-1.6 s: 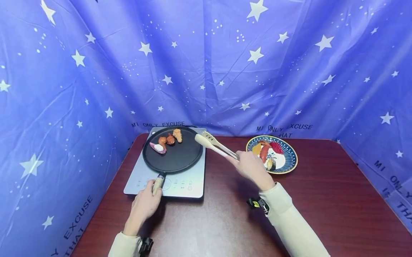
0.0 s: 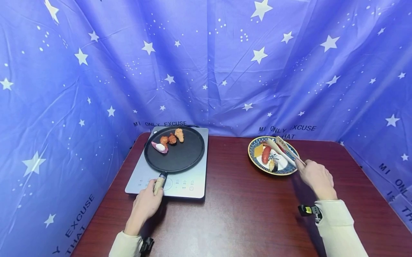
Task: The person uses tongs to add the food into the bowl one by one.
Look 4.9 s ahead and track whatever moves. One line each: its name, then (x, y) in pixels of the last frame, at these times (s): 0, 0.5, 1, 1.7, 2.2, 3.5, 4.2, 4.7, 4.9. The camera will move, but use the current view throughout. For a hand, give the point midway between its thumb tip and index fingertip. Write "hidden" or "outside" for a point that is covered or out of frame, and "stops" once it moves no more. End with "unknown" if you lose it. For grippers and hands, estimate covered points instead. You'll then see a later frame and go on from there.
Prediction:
cream kitchen tongs: (286, 153) (290, 155) (291, 155) (291, 156) (291, 155) (280, 153) (267, 152) (256, 152) (251, 153)
dark red meat slice: (281, 148) (281, 148) (278, 146) (277, 146) (275, 143) (263, 137) (248, 136) (236, 136) (231, 137)
right hand: (307, 166) (315, 171) (312, 167) (311, 169) (311, 173) (299, 175) (289, 172) (280, 172) (275, 172)

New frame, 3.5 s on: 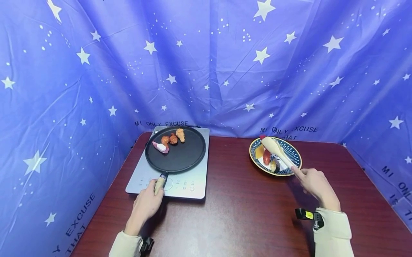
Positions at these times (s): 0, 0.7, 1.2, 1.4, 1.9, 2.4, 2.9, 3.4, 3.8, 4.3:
cream kitchen tongs: (281, 154) (269, 153) (258, 153) (252, 153) (242, 155) (228, 153) (219, 156) (214, 157) (211, 158) (209, 158)
dark red meat slice: (265, 138) (250, 137) (237, 137) (232, 138) (220, 139) (206, 140) (195, 143) (191, 146) (187, 148) (186, 150)
right hand: (301, 176) (291, 174) (282, 173) (277, 173) (267, 173) (253, 171) (243, 171) (238, 172) (235, 172) (233, 173)

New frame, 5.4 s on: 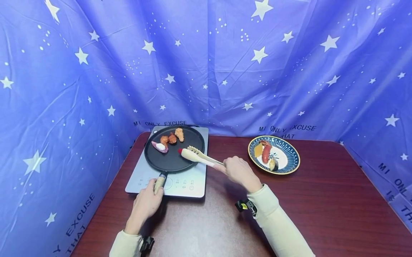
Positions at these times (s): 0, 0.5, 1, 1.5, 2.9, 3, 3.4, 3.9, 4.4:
cream kitchen tongs: (203, 158) (203, 157) (202, 156) (201, 154) (201, 148) (202, 146) (202, 145) (201, 146) (198, 146)
dark red meat slice: (182, 151) (182, 151) (182, 150) (183, 148) (186, 141) (187, 140) (188, 138) (185, 139) (183, 140)
right hand: (226, 170) (224, 170) (222, 168) (220, 165) (219, 160) (219, 159) (220, 158) stops

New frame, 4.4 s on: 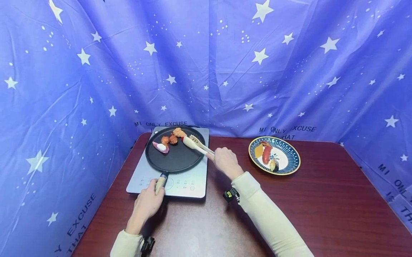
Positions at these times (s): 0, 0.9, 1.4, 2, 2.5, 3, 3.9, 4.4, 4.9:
cream kitchen tongs: (199, 146) (198, 146) (197, 146) (195, 145) (195, 146) (195, 146) (222, 143) (247, 145) (267, 146)
right hand: (217, 157) (217, 157) (215, 157) (213, 157) (213, 157) (213, 157) (241, 157) (267, 162) (286, 165)

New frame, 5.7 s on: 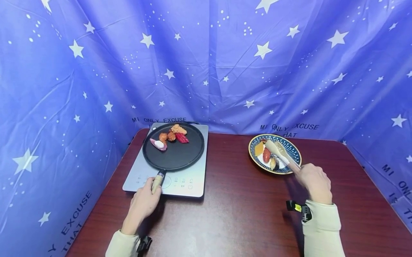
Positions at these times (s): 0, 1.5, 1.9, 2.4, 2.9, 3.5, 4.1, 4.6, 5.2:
cream kitchen tongs: (284, 156) (278, 159) (278, 158) (278, 158) (281, 156) (278, 154) (274, 151) (263, 149) (253, 150)
reddish sausage: (267, 154) (267, 154) (266, 148) (265, 146) (264, 143) (261, 139) (256, 135) (245, 134) (233, 135)
right hand: (301, 171) (297, 174) (297, 175) (299, 175) (301, 174) (300, 172) (296, 170) (289, 168) (278, 168)

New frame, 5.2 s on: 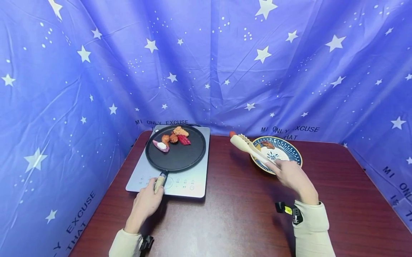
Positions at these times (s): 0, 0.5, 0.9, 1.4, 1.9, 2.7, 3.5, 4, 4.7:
cream kitchen tongs: (254, 151) (242, 152) (235, 154) (227, 155) (220, 156) (206, 159) (197, 160) (193, 163) (188, 163)
reddish sausage: (234, 136) (220, 137) (214, 138) (206, 141) (198, 142) (184, 147) (176, 151) (171, 155) (167, 157)
right hand: (278, 169) (266, 169) (260, 170) (252, 171) (244, 172) (230, 173) (220, 172) (216, 174) (211, 172)

